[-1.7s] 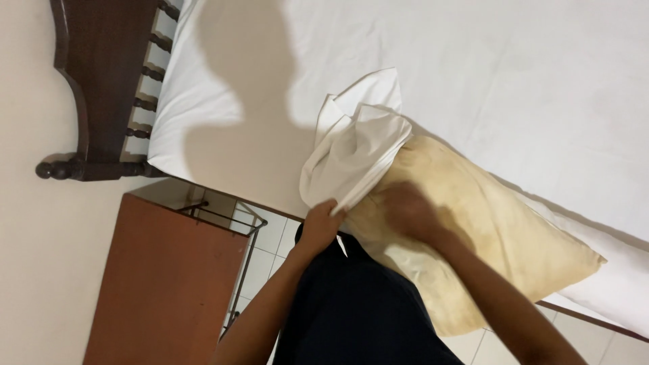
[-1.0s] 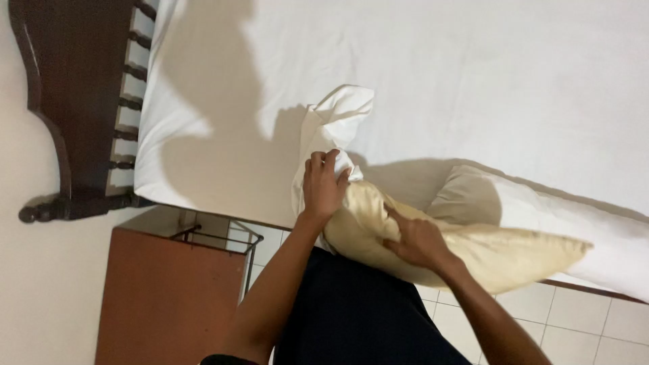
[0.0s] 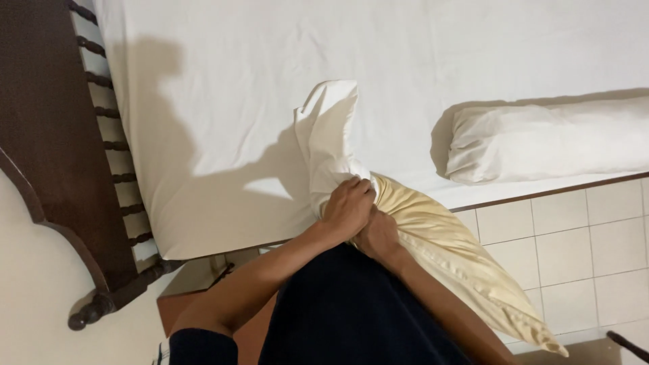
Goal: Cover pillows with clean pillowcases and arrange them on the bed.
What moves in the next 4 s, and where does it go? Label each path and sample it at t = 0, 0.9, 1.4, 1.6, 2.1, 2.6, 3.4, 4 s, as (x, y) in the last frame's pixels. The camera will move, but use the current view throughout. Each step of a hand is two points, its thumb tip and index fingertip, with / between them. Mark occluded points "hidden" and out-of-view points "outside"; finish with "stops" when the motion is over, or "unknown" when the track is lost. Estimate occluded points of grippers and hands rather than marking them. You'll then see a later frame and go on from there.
yellowish pillow: (448, 253) (483, 206) (483, 214) (501, 209) (449, 248) (437, 242) (442, 229) (422, 232)
white pillowcase: (331, 142) (387, 157) (414, 138) (458, 118) (383, 141) (355, 144) (344, 162) (332, 158)
left hand: (363, 200)/(368, 197) (322, 215)/(320, 210) (380, 192)/(359, 176) (416, 183)/(391, 157) (406, 178)/(398, 169) (362, 180)/(360, 167) (372, 210)/(368, 205) (341, 197)/(326, 178)
right hand: (348, 224)/(360, 215) (426, 209)/(451, 167) (467, 176)/(472, 176) (544, 168)/(540, 152) (474, 192)/(479, 176) (374, 227)/(388, 181) (354, 208)/(350, 190) (378, 237)/(378, 193)

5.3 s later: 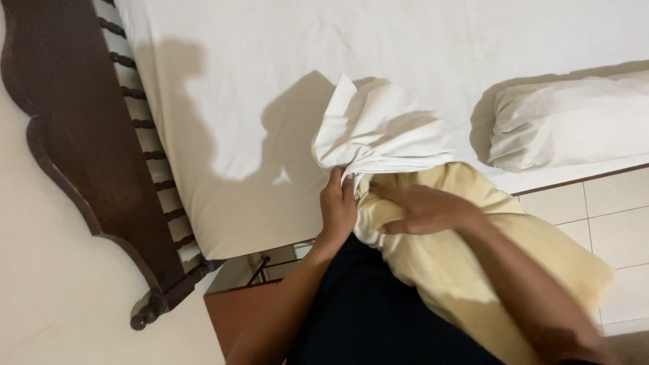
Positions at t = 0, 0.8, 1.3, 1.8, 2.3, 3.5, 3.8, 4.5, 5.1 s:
yellowish pillow: (472, 248) (475, 232) (443, 243) (440, 241) (499, 218) (451, 193) (458, 201) (440, 168) (451, 194)
white pillowcase: (377, 130) (361, 144) (348, 147) (345, 153) (332, 137) (326, 146) (332, 168) (309, 148) (326, 85)
left hand: (349, 174)/(350, 167) (373, 203)/(373, 202) (342, 203)/(338, 211) (327, 219)/(326, 216) (376, 143)/(371, 139) (378, 185)/(369, 175) (409, 200)/(400, 178) (345, 158)/(338, 155) (408, 147)/(400, 114)
right hand: (379, 230)/(368, 186) (355, 202)/(352, 190) (406, 189)/(399, 180) (431, 175)/(433, 171) (384, 201)/(397, 166) (372, 200)/(386, 182) (351, 202)/(359, 182) (417, 201)/(415, 145) (428, 168)/(437, 146)

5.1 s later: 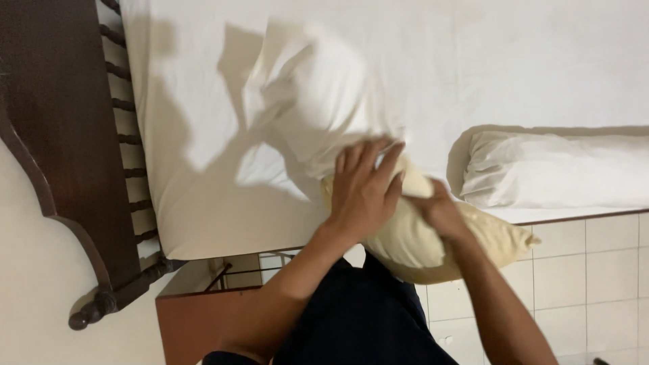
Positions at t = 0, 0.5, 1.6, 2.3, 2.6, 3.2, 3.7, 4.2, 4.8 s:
yellowish pillow: (426, 223) (387, 206) (416, 256) (444, 253) (463, 254) (447, 247) (438, 224) (402, 217) (397, 188)
white pillowcase: (322, 101) (389, 84) (369, 135) (369, 149) (343, 154) (346, 165) (342, 157) (302, 159) (283, 147)
left hand: (393, 173)/(390, 141) (331, 145)/(328, 129) (370, 191)/(365, 182) (390, 193)/(382, 186) (414, 194)/(401, 188) (376, 210)/(371, 209) (402, 196)/(392, 182) (323, 170)/(317, 167) (309, 172)/(303, 173)
right hand: (406, 195)/(415, 174) (448, 167)/(426, 165) (416, 167)/(407, 156) (409, 180)/(402, 166) (411, 174)/(396, 171) (428, 241)/(417, 196) (427, 221)/(422, 191) (374, 221)/(360, 191) (329, 205)/(322, 189)

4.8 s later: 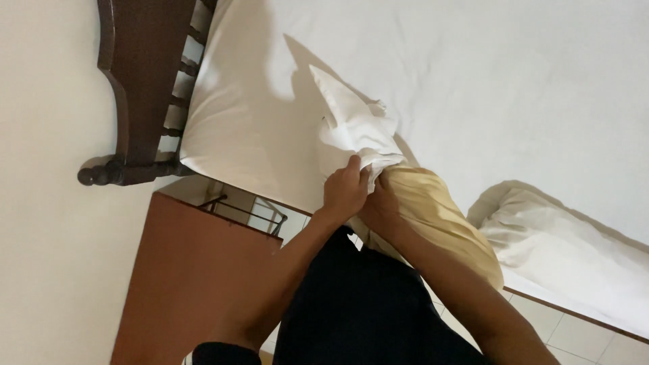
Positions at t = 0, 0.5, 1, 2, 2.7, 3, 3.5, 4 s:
yellowish pillow: (431, 218) (434, 185) (441, 201) (441, 228) (453, 260) (460, 274) (443, 274) (415, 266)
white pillowcase: (355, 132) (351, 116) (344, 114) (493, 119) (454, 153) (451, 155) (439, 155) (423, 170)
left hand: (368, 167)/(359, 164) (369, 166)/(361, 169) (363, 133)/(353, 138) (384, 148)/(376, 131) (448, 190)/(444, 173) (461, 192)/(460, 181) (456, 201)/(453, 197) (441, 243)/(433, 216)
right hand: (360, 203)/(360, 186) (342, 176)/(341, 157) (396, 202)/(412, 167) (514, 233)/(504, 222) (496, 235)/(505, 226) (470, 230)/(487, 211) (433, 221)/(439, 196) (412, 209)/(412, 197)

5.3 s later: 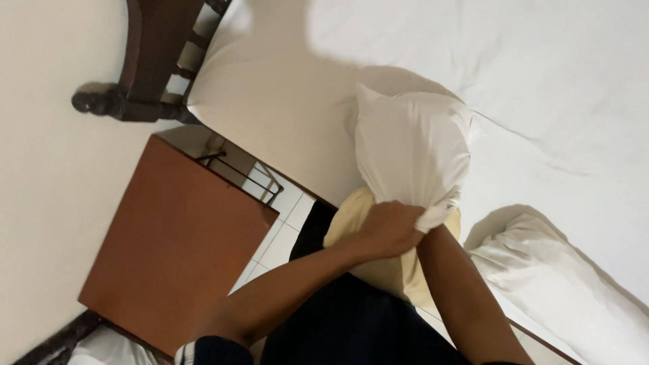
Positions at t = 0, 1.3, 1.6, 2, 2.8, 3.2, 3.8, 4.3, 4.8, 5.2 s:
yellowish pillow: (390, 248) (368, 219) (365, 216) (363, 222) (348, 233) (369, 230) (384, 230) (382, 248) (399, 258) (400, 243)
white pillowcase: (414, 150) (408, 130) (407, 127) (411, 128) (400, 131) (420, 136) (418, 132) (417, 148) (425, 157) (420, 150)
left hand: (426, 228)/(419, 222) (365, 134)/(372, 142) (363, 146)/(368, 148) (368, 131)/(375, 115) (349, 145)/(358, 139) (367, 164)/(377, 159) (365, 178)/(371, 164) (353, 175)/(362, 163) (388, 228)/(396, 211) (350, 188)/(349, 184)
right hand: (370, 185)/(376, 170) (358, 170)/(370, 146) (355, 170)/(364, 150) (355, 185)/(364, 165) (360, 178)/(370, 162) (365, 172)/(374, 157) (404, 197)/(441, 184) (441, 222)/(446, 216) (457, 224)/(465, 218) (466, 220)/(461, 211)

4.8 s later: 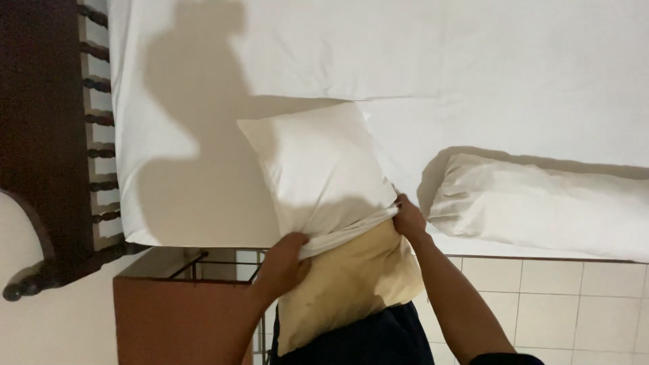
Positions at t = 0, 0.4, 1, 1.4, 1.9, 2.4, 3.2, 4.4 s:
yellowish pillow: (347, 276) (350, 258) (359, 272) (248, 314) (211, 308) (218, 335) (202, 294) (200, 305)
white pillowcase: (319, 174) (319, 168) (360, 186) (314, 189) (301, 227) (285, 237) (274, 230) (280, 237)
left hand: (307, 260)/(305, 241) (283, 233)/(280, 230) (254, 227)/(258, 216) (256, 218)/(264, 196) (274, 248)/(267, 244) (245, 236)/(237, 227) (319, 200)/(315, 203) (330, 234)/(324, 225)
right hand: (395, 209)/(399, 200) (390, 206)/(387, 198) (433, 203)/(433, 192) (266, 236)/(273, 225) (371, 228)/(365, 234) (354, 194)/(355, 209) (354, 193)/(360, 206) (356, 181)/(357, 191)

